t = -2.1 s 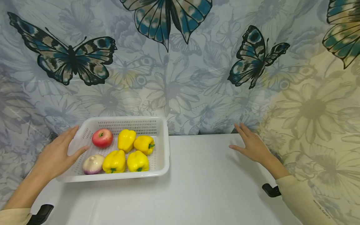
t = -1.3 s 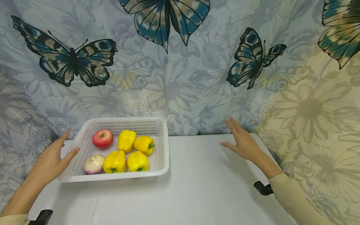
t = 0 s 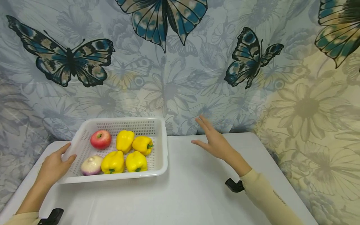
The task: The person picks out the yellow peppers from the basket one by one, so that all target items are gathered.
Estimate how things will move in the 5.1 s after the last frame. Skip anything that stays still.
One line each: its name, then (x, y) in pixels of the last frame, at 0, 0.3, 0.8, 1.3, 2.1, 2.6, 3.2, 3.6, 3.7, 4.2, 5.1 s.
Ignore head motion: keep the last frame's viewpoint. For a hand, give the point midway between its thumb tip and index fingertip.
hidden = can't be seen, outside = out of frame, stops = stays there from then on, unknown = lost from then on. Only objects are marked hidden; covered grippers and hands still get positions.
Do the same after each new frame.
yellow bell pepper: (143, 146) (143, 146) (143, 146) (143, 146) (143, 146) (141, 145) (140, 144) (140, 142) (140, 142) (139, 141) (148, 131)
right hand: (199, 130) (193, 132) (181, 133) (166, 134) (145, 138) (146, 141) (146, 141) (145, 138) (144, 139) (142, 140) (152, 131)

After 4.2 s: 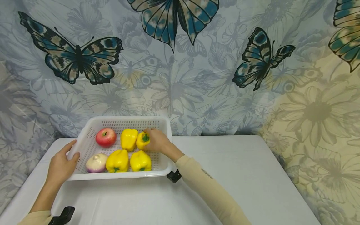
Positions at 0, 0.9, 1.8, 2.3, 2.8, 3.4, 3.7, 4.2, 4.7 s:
yellow bell pepper: (144, 141) (154, 131) (183, 126) (188, 134) (189, 141) (188, 144) stops
right hand: (148, 140) (158, 130) (187, 125) (193, 134) (194, 140) (194, 142) (194, 142) (193, 141) (193, 134)

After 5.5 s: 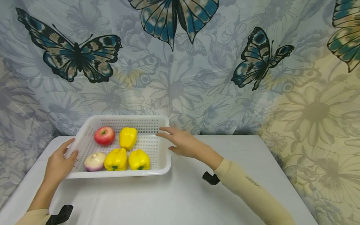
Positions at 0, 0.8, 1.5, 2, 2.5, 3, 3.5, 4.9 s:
yellow bell pepper: (139, 160) (139, 160) (137, 160) (139, 161) (143, 148) (153, 134) (164, 129) (202, 129)
right hand: (167, 142) (143, 162) (138, 168) (143, 163) (144, 149) (154, 135) (164, 130) (204, 127)

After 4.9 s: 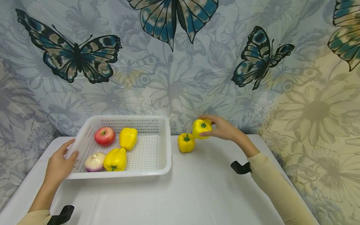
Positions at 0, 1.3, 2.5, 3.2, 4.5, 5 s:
yellow bell pepper: (202, 129) (205, 141) stops
right hand: (204, 127) (208, 138) (209, 139) (203, 130) (146, 150) (133, 160)

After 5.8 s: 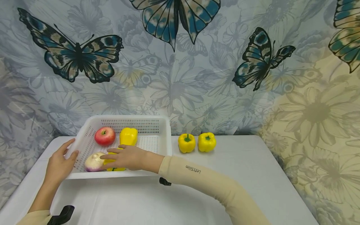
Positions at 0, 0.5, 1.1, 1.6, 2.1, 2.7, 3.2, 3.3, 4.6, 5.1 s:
yellow bell pepper: (115, 161) (115, 160) (124, 160) (129, 156) (141, 145) (159, 137) (171, 132) (174, 131) (216, 128) (229, 130)
right hand: (115, 168) (115, 169) (122, 164) (131, 157) (143, 146) (160, 138) (172, 132) (176, 131) (219, 127) (233, 128)

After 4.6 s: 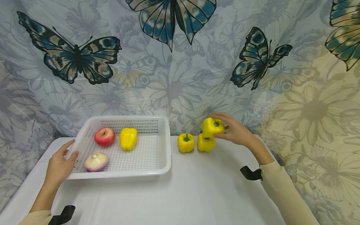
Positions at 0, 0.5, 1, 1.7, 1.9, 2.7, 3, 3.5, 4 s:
yellow bell pepper: (213, 127) (226, 129) (225, 137) (225, 141) stops
right hand: (217, 127) (231, 128) (231, 135) (229, 139) (229, 140) (227, 133) (222, 123) (203, 115) (184, 112)

